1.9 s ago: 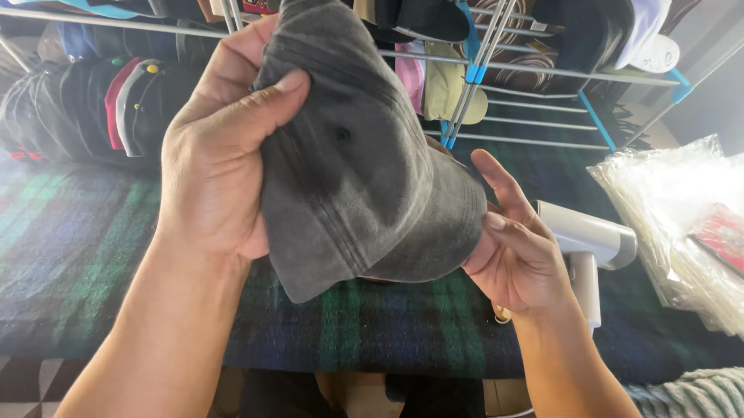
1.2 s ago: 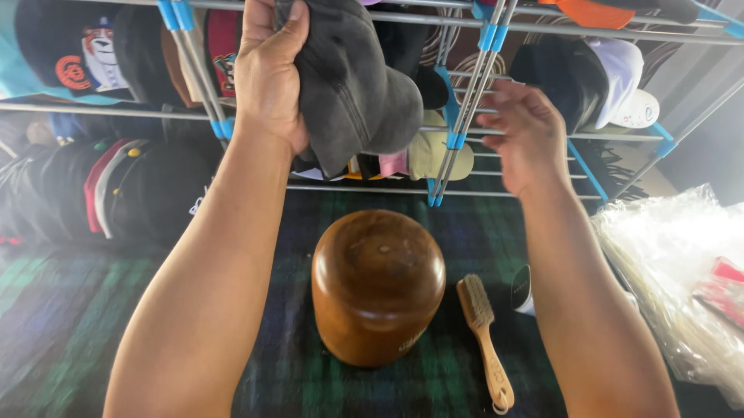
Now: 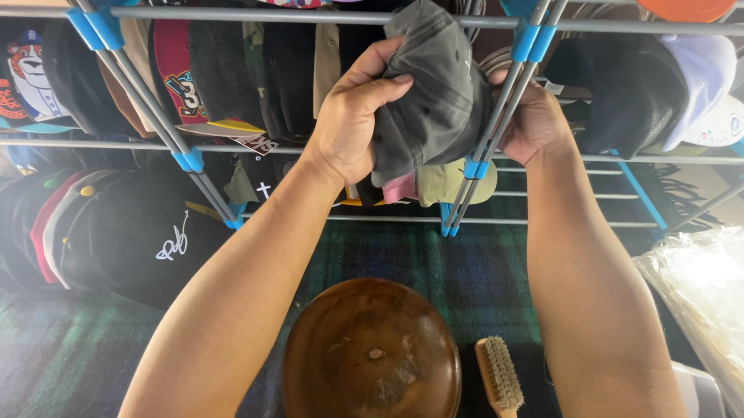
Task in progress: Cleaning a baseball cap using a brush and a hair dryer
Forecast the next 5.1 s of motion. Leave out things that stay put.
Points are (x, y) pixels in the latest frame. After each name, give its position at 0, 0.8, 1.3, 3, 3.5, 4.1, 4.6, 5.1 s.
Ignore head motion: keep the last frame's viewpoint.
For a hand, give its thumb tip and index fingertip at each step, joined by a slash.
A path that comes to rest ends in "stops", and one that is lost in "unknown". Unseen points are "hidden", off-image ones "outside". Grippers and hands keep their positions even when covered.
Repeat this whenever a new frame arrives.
dark charcoal baseball cap: (428, 93) (475, 80) (464, 77) (448, 79) (446, 78) (445, 81) (445, 75) (448, 76)
left hand: (404, 84)/(416, 46) (460, 67)/(477, 71) (443, 45)/(426, 50) unknown
right hand: (494, 82)/(496, 80) (525, 79)/(528, 67) (527, 81)/(526, 64) (499, 86)/(495, 71) (488, 100)/(485, 79) (509, 101)/(521, 106) (504, 101)/(511, 111) (499, 111)/(499, 95)

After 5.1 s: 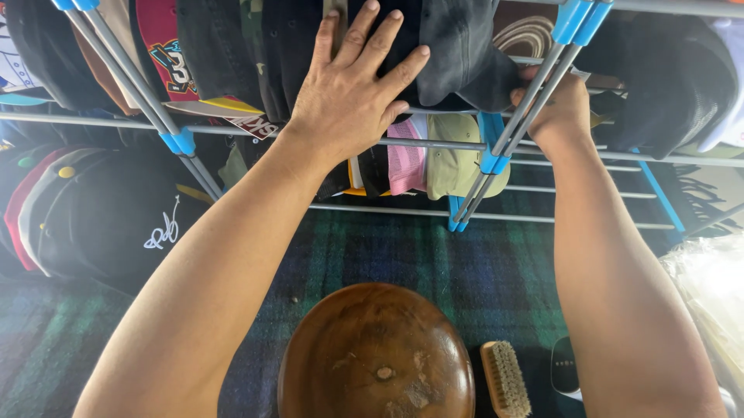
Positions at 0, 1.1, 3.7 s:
dark charcoal baseball cap: (465, 56) hidden (483, 117)
left hand: (407, 108)/(427, 50) outside unknown
right hand: (518, 97)/(518, 79) outside unknown

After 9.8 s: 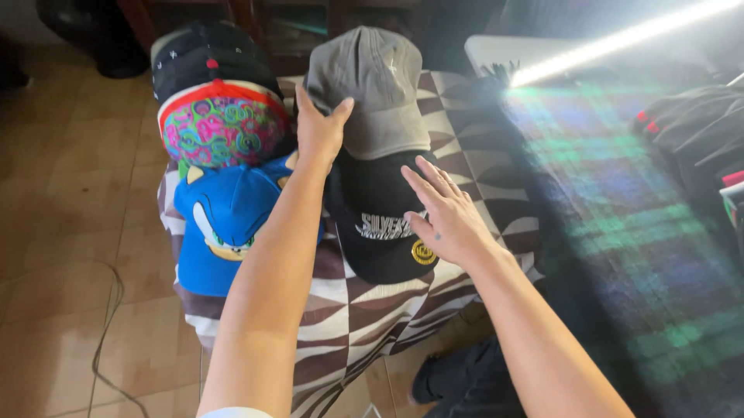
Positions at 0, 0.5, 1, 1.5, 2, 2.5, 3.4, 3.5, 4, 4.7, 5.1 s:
washed gray cap with white cross: (370, 91) (379, 125) (387, 140) (385, 125) (543, 279) outside outside outside outside outside outside
left hand: (347, 100)/(300, 85) (331, 129)/(333, 119) (331, 138)/(331, 135) (326, 125)/(308, 124) (574, 230)/(561, 173) outside outside outside outside outside outside
right hand: (408, 217)/(404, 168) (397, 198)/(404, 168) (405, 206)/(428, 166) (429, 199)/(467, 134) outside/(711, 151) unknown

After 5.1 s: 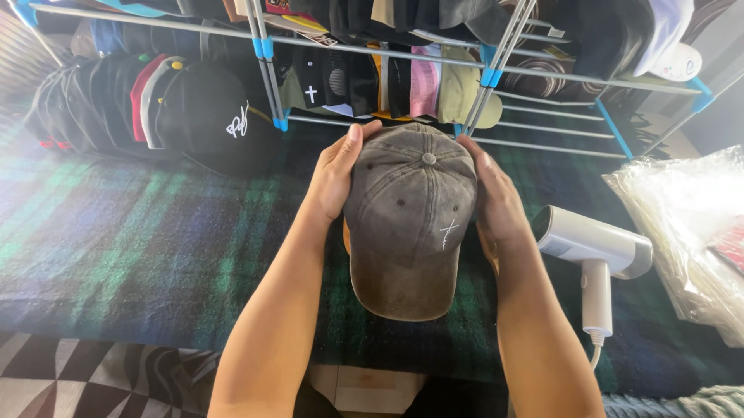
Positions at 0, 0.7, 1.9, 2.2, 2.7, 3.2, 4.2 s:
wooden bristle brush: (490, 276) (490, 276) (501, 271) (503, 270) (523, 215) (390, 151) (323, 228)
left hand: (360, 129)/(381, 122) (347, 145)/(375, 151) (334, 164)/(361, 161) (342, 161)/(364, 148) (389, 237)/(394, 201) (363, 184)/(358, 139) (321, 253)/(307, 230)
right hand: (483, 159)/(468, 136) (479, 164)/(438, 150) (485, 168)/(463, 164) (476, 268)/(502, 228) (493, 244)/(578, 154) (473, 165)/(473, 134) (468, 167)/(454, 145)

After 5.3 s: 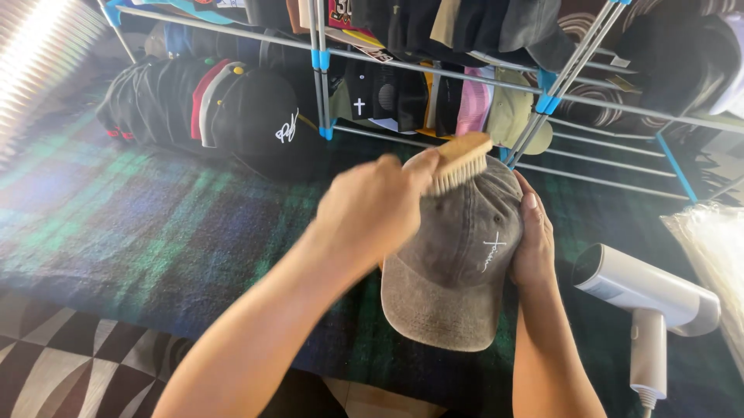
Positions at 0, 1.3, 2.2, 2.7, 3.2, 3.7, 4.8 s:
wooden bristle brush: (448, 168) (360, 235) (406, 210) (376, 262) (470, 238) (418, 309) (543, 333)
left hand: (413, 183)/(431, 166) (347, 256)/(347, 230) (389, 253)/(385, 211) (385, 317)/(359, 291) (397, 331)/(375, 288) (373, 299)/(402, 284) (393, 299)/(402, 288)
right hand: (528, 196)/(512, 172) (530, 193)/(512, 174) (532, 195)/(512, 175) (405, 375)/(409, 297) (494, 315)/(503, 257) (461, 336)/(443, 289) (557, 387)/(559, 347)

